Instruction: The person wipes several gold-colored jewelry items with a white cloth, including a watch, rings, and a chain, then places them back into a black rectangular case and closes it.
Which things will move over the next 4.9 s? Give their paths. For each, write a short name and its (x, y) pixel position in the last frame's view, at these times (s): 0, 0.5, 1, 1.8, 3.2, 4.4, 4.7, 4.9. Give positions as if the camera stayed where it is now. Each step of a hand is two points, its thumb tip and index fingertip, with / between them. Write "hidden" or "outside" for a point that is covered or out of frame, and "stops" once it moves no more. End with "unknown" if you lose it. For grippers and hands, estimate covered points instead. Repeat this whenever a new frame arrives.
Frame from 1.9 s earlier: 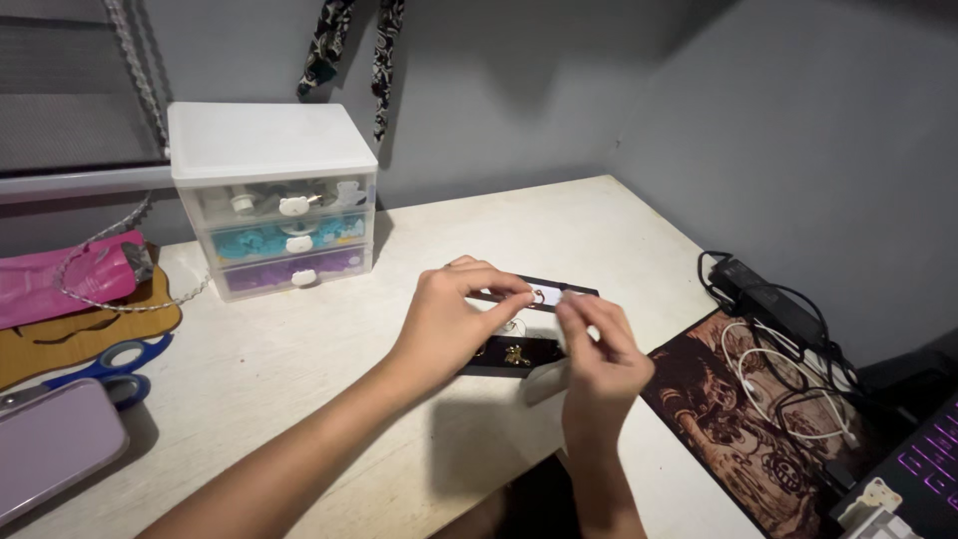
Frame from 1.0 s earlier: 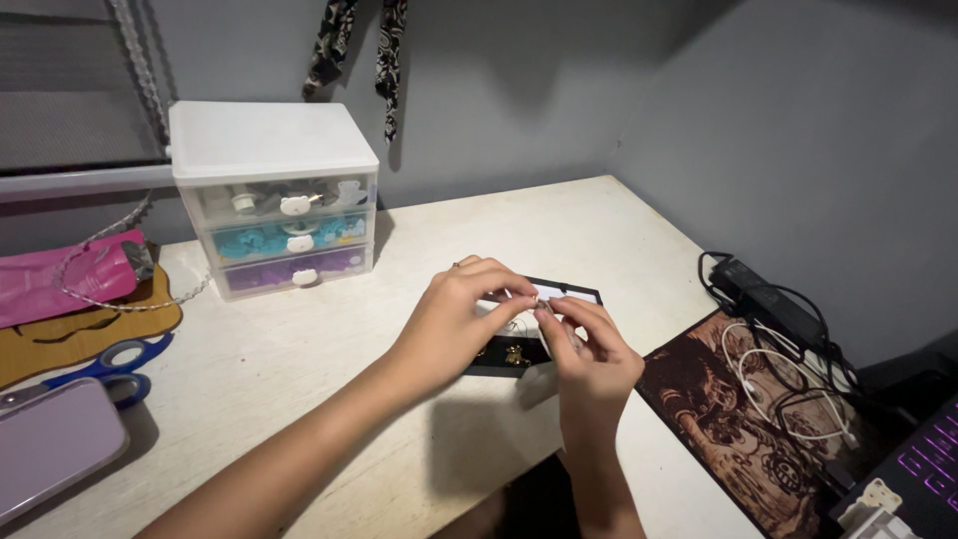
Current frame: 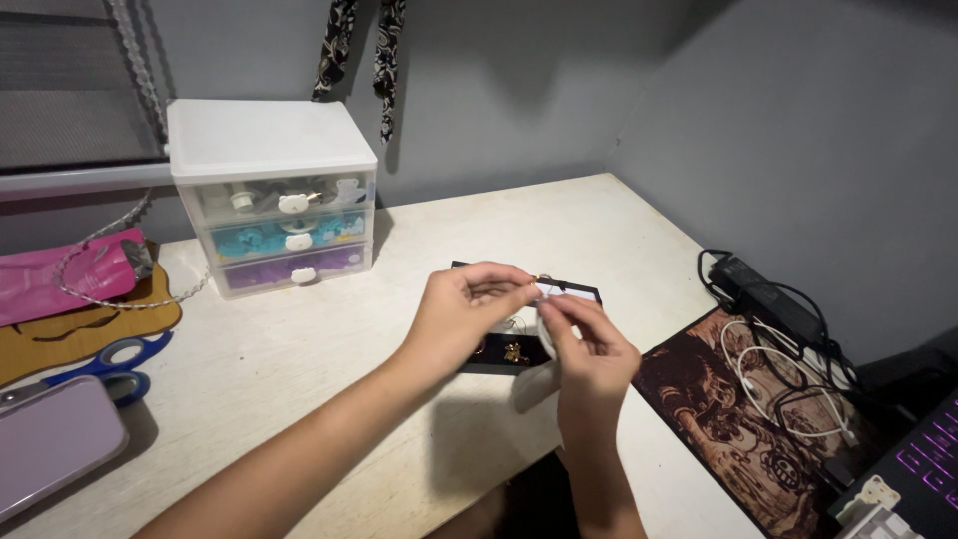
white polishing cloth: (537, 374) (532, 359) (533, 361) (553, 329) (539, 337) (542, 352) (537, 348) (543, 355)
left hand: (531, 295)/(532, 286) (526, 287)/(532, 279) (531, 297)/(539, 289) (519, 292)/(522, 284) (519, 279)/(519, 268) (529, 301)/(539, 288) (528, 300)/(534, 281) (536, 309)/(540, 293)
right hand: (548, 313)/(548, 295) (551, 309)/(542, 294) (551, 308)/(539, 303) (572, 310)/(588, 289) (557, 307)/(551, 294) (550, 309)/(549, 292) (542, 313)/(544, 300) (543, 317)/(550, 302)

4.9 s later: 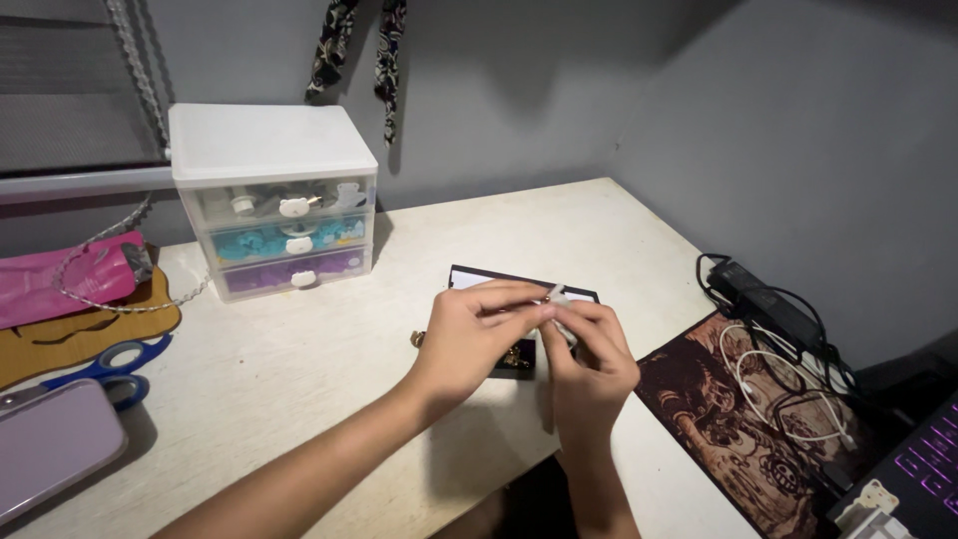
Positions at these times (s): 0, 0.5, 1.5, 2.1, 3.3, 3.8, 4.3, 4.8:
gold ring: (549, 304) (549, 300) (556, 302) (545, 297) hidden hidden (544, 304) (525, 326)
left hand: (540, 313)/(543, 298) (537, 307)/(546, 292) (543, 314)/(550, 300) (529, 302)/(530, 259) (542, 315)/(562, 300) (540, 322)/(549, 312) (530, 303)/(540, 290) (525, 328)/(527, 319)
right hand: (546, 321)/(553, 306) (559, 316)/(563, 295) (561, 315)/(561, 301) (564, 311)/(559, 297) (561, 315)/(555, 301) (551, 319)/(547, 303) (545, 317)/(542, 301) (598, 310)/(593, 292)

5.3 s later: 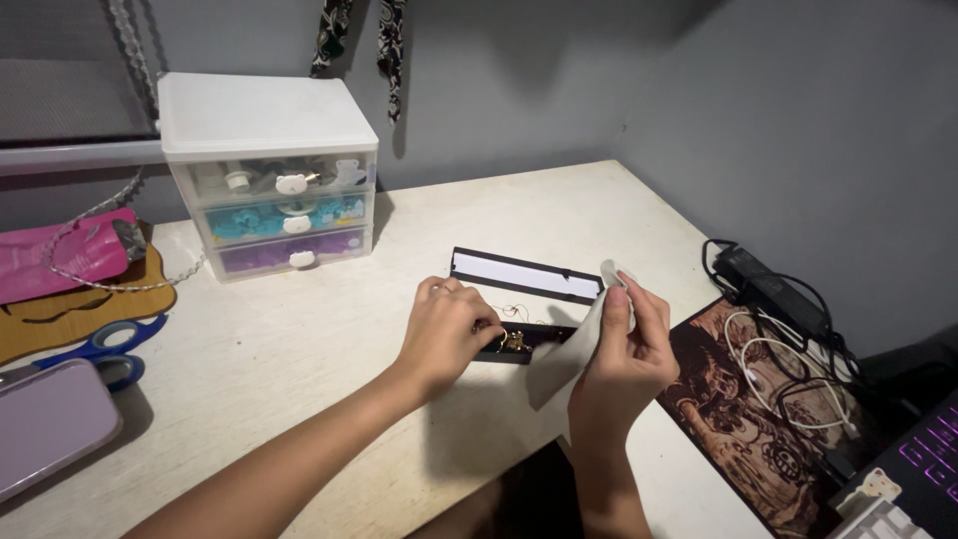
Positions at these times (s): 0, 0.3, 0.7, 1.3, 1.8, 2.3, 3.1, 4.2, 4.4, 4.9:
white polishing cloth: (572, 350) (575, 350) (574, 351) (550, 345) (530, 353) (533, 353) (523, 352) (527, 343) (521, 332) (511, 333)
gold ring: hidden hidden hidden (518, 278) (547, 286) (549, 283) (552, 268) (555, 284) stops
left hand: (497, 329)/(492, 329) (499, 332)/(495, 331) (475, 331)/(484, 338) (511, 281)/(520, 271) (531, 292)/(543, 284) (528, 288)/(540, 280) (536, 275)/(549, 271) (533, 301)/(548, 287) (530, 295)/(538, 281) (534, 288)/(542, 272)
right hand: (619, 292)/(616, 273) (621, 294)/(616, 274) (622, 292)/(617, 275) (579, 293)/(570, 276) (551, 297)/(547, 283) (553, 299)/(554, 287) (550, 298)/(559, 286) (560, 295)/(562, 280) (552, 296)/(553, 277) (548, 295)/(548, 280)

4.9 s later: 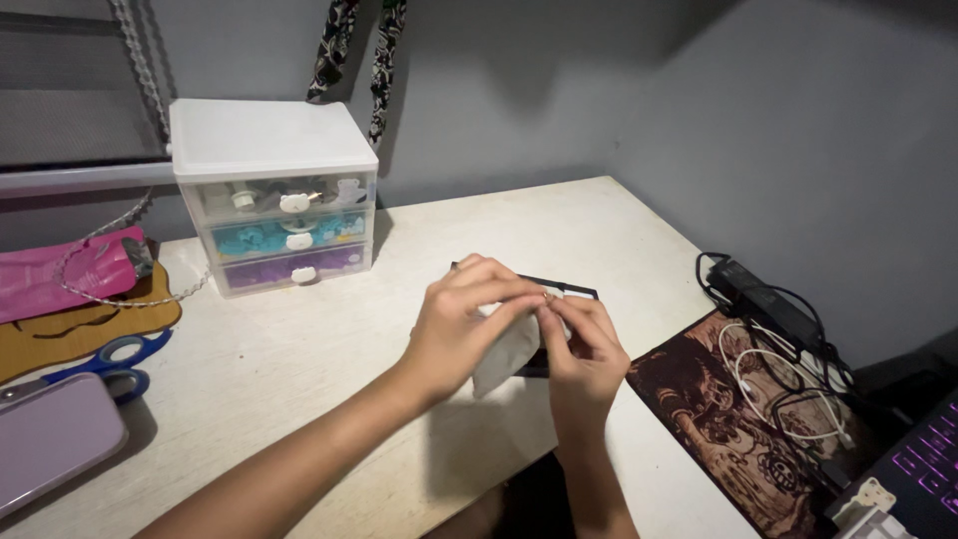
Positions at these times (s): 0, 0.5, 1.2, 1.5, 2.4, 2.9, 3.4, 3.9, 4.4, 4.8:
white polishing cloth: (509, 347) (573, 329) (603, 358) (569, 383) (560, 337) (544, 316) (547, 335) (540, 360) (530, 389) (527, 386)
gold ring: (546, 298) (497, 349) (487, 359) stops
gold wristwatch: hidden hidden (468, 342) (493, 305) (523, 300) (521, 316) (531, 299) (531, 280) (531, 273) (523, 298)
left hand: (530, 304)/(538, 288) (494, 344)/(488, 346) (452, 351)/(449, 346) (502, 277)/(507, 275) (522, 326)/(542, 232) (514, 313)/(535, 235) (520, 282)/(524, 220) (521, 283)/(510, 202) (517, 280)/(485, 196) (504, 284)/(522, 251)
right hand: (545, 310)/(545, 295) (640, 316)/(638, 298) (623, 313)/(619, 297) (590, 306)/(587, 296) (540, 314)/(547, 293) (532, 321)/(537, 300) (527, 322)/(532, 305) (539, 312)/(515, 306) (525, 329)/(509, 323) (518, 333)/(512, 314)

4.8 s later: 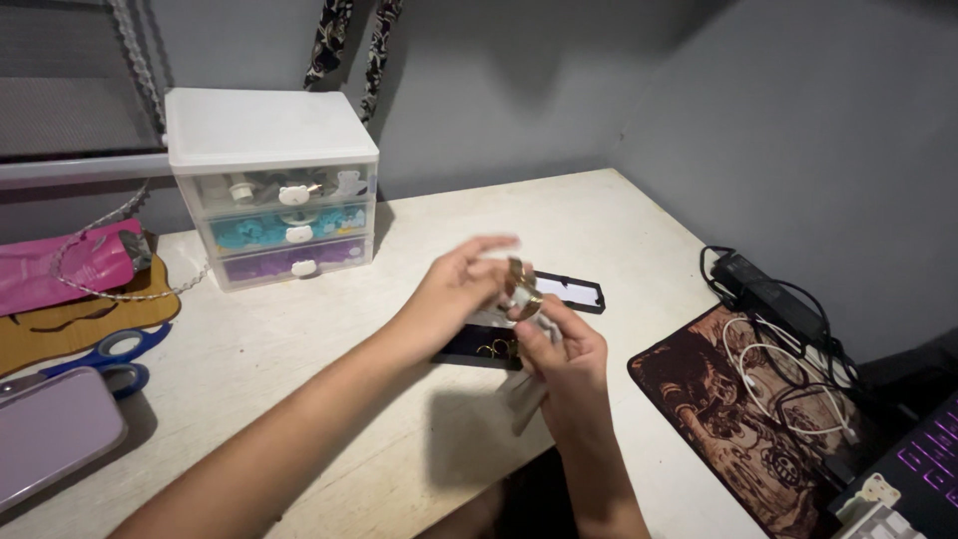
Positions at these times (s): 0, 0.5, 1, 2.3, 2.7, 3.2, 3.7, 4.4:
white polishing cloth: (527, 377) (539, 368) (530, 376) (541, 353) (534, 344) (535, 367) (549, 337) (700, 380)
gold wristwatch: (522, 289) (522, 319) (506, 306) (518, 326) (510, 310) (528, 309) (522, 301) (467, 324)
left hand: (503, 275)/(521, 241) (525, 309)/(540, 287) (497, 268)/(507, 254) (512, 290)/(532, 268) (491, 269)/(504, 247) (503, 303)/(502, 288) (523, 294)/(522, 305) (469, 332)/(439, 344)
right hand: (517, 324)/(511, 305) (538, 307)/(526, 301) (515, 326)/(500, 324) (536, 313)/(520, 311) (495, 365)/(502, 321) (522, 327)/(515, 314) (517, 314)/(516, 323) (781, 366)/(729, 350)

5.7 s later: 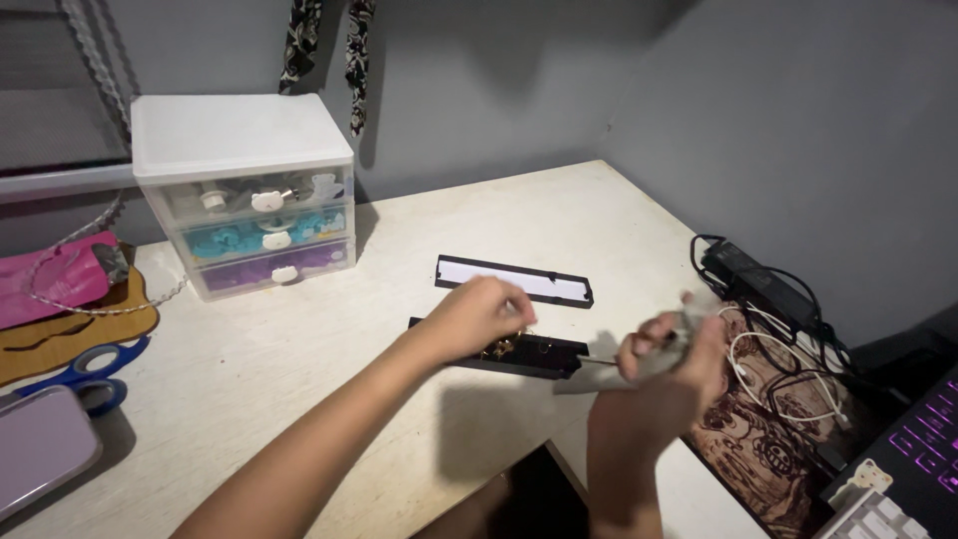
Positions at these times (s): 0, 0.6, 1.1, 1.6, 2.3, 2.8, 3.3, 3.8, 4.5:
white polishing cloth: (659, 353) (556, 353) (530, 355) (511, 362) (508, 366) (519, 364) (527, 351) (543, 334) (521, 327)
thin gold chain bracelet: (531, 335) (540, 314) (541, 281) (499, 255) (439, 230) (475, 305) (494, 307) (494, 289) (528, 266)
left hand: (526, 321)/(524, 321) (567, 270)/(566, 266) (539, 263)/(544, 263) (490, 209)/(498, 209) (385, 142)/(391, 145) (481, 287)/(491, 282) (501, 288)/(495, 290) (498, 241)/(507, 253) (487, 224)/(500, 238)
right hand: (718, 326)/(682, 299) (592, 290)/(559, 285) (545, 295)/(523, 299) (517, 298)/(494, 307) (510, 305)/(487, 321) (527, 300)/(510, 314) (544, 294)/(521, 315) (570, 297)/(559, 287) (522, 301)/(523, 287)

